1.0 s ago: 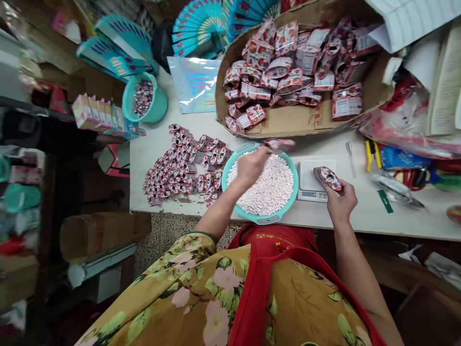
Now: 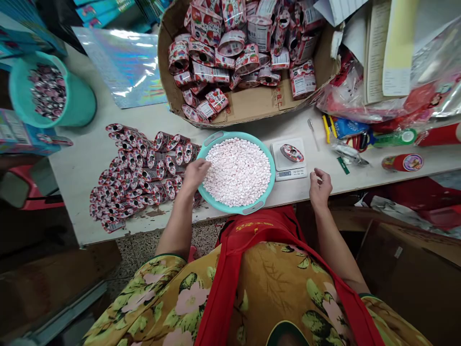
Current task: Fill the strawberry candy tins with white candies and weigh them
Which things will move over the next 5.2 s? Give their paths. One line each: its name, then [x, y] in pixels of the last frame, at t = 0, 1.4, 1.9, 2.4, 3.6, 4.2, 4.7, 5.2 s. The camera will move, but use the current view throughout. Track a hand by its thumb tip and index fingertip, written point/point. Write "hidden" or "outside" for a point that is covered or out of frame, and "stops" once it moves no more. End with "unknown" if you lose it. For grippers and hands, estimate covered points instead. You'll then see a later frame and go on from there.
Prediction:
strawberry candy tin: [292, 153] [290, 160] [294, 151] [294, 151] [295, 174] [279, 179] [295, 155] [294, 154]
strawberry candy tin: [214, 103] [214, 103] [222, 95] [272, 169] [330, 171] stops
strawberry candy tin: [191, 113] [191, 113] [191, 113] [191, 113] [191, 113] [191, 113] [191, 97] [222, 102]
left hand: [208, 163]/[209, 167] [237, 150]/[236, 145] [237, 95]/[221, 94] [262, 173]/[267, 151] [295, 160]/[298, 156] [266, 156]/[270, 163] [208, 115]/[196, 108] [222, 112]/[216, 124]
right hand: [313, 174]/[315, 170] [285, 168]/[294, 157] [311, 159]/[322, 150] [283, 163]/[277, 156] [288, 181]/[297, 169] [276, 191]/[283, 175] [289, 159]/[303, 150] [288, 165]/[298, 153]

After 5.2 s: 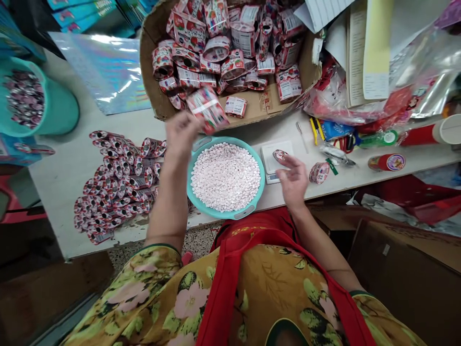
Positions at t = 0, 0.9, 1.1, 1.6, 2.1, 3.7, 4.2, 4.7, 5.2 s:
strawberry candy tin: [283, 158] [283, 158] [283, 158] [283, 158] [283, 158] [283, 158] [167, 173] hidden hidden
strawberry candy tin: [207, 109] [257, 177] [237, 181] [228, 178] [229, 175] [299, 174] [284, 156] stops
left hand: [207, 119]/[201, 130] [226, 155]/[225, 162] [208, 158]/[213, 164] [200, 153]/[207, 163] [206, 152]/[211, 161] [270, 158]/[271, 157] [171, 182]/[171, 186] [151, 209]/[151, 214] [229, 169]/[231, 169]
right hand: [275, 170]/[285, 157] [248, 182]/[254, 169] [232, 187]/[231, 176] [223, 183]/[221, 174] [223, 182]/[223, 174] [291, 180]/[300, 167] [275, 159]/[286, 150] [311, 175]/[333, 172] [313, 173]/[329, 170]

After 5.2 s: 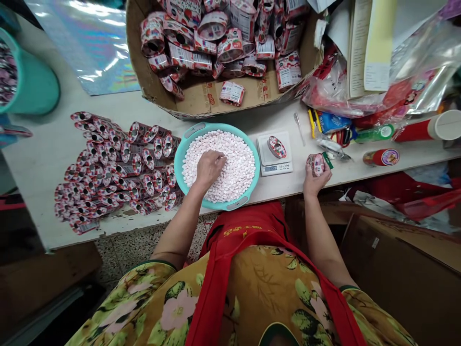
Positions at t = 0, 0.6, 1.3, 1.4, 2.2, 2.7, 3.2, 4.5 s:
strawberry candy tin: [277, 147] [267, 148] [204, 179] [185, 191] [162, 190] [153, 190] [134, 187] [104, 187]
cluster of strawberry candy tins: [113, 171] [113, 171] [113, 171] [113, 171] [107, 172] [104, 171] [92, 168] [74, 162]
left hand: [223, 158]/[224, 158] [224, 138]/[237, 136] [181, 191]/[182, 169] [174, 211]/[171, 191] [148, 203]/[127, 207] [144, 203]/[112, 211] [129, 201]/[94, 205] [93, 200]/[66, 214]
right hand: [309, 165]/[324, 163] [258, 157]/[264, 143] [200, 189]/[203, 171] [178, 205]/[181, 185] unknown

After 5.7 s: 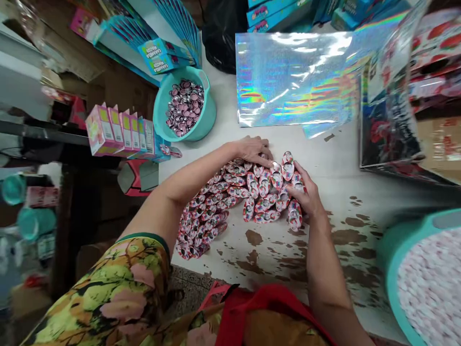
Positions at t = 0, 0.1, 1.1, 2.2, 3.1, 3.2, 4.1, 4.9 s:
cluster of strawberry candy tins: [234, 197] [234, 188] [203, 192] [183, 211] [207, 229] stops
left hand: [273, 166]/[274, 160] [260, 164]/[264, 158] [213, 163]/[213, 160] [235, 253]/[237, 238] outside outside outside unknown
right hand: [286, 185]/[295, 157] [272, 183]/[278, 156] [217, 179]/[216, 158] [225, 207]/[235, 187] outside outside unknown

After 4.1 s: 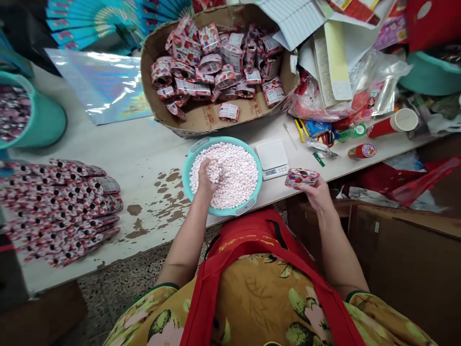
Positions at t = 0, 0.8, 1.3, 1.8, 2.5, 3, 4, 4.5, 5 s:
strawberry candy tin: [303, 179] [225, 173] [230, 166] [231, 166] [234, 166] [268, 158] [276, 148] stops
strawberry candy tin: [229, 111] [229, 111] [229, 111] [229, 111] [229, 111] [229, 111] [253, 190] [254, 182] [233, 178]
left hand: [211, 159]/[214, 162] [200, 150]/[205, 159] [205, 138]/[210, 152] [205, 134]/[213, 152] [210, 127]/[217, 148] [224, 141]/[223, 143] [230, 158]/[226, 154] [227, 161]/[226, 169] [207, 149]/[211, 162]
right hand: [301, 185]/[308, 173] [222, 179]/[220, 170] [224, 172]/[224, 164] [227, 171]/[225, 162] [226, 169]/[225, 161] [259, 159]/[262, 150] [249, 191]/[251, 179] [243, 185]/[245, 175] [225, 180]/[224, 171]

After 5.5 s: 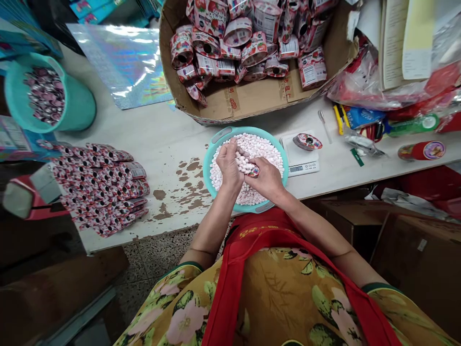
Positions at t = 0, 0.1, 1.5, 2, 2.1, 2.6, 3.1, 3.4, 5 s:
strawberry candy tin: [252, 169] [252, 169] [254, 170] [299, 200] [322, 194] [340, 183] [343, 181] [345, 184] [306, 146]
left hand: [233, 138]/[235, 151] [235, 137]/[237, 152] [222, 126]/[228, 150] [280, 144]/[272, 149] [298, 142]/[290, 146] [306, 145]/[310, 145] [307, 142]/[313, 139] [298, 132]/[294, 138] [239, 157]/[235, 153]
right hand: [246, 175]/[246, 165] [247, 175]/[247, 165] [250, 177]/[250, 164] [292, 207]/[290, 192] [312, 199]/[313, 187] [331, 186]/[334, 176] [335, 184]/[338, 176] [336, 186]/[341, 178] [278, 55]/[293, 44]

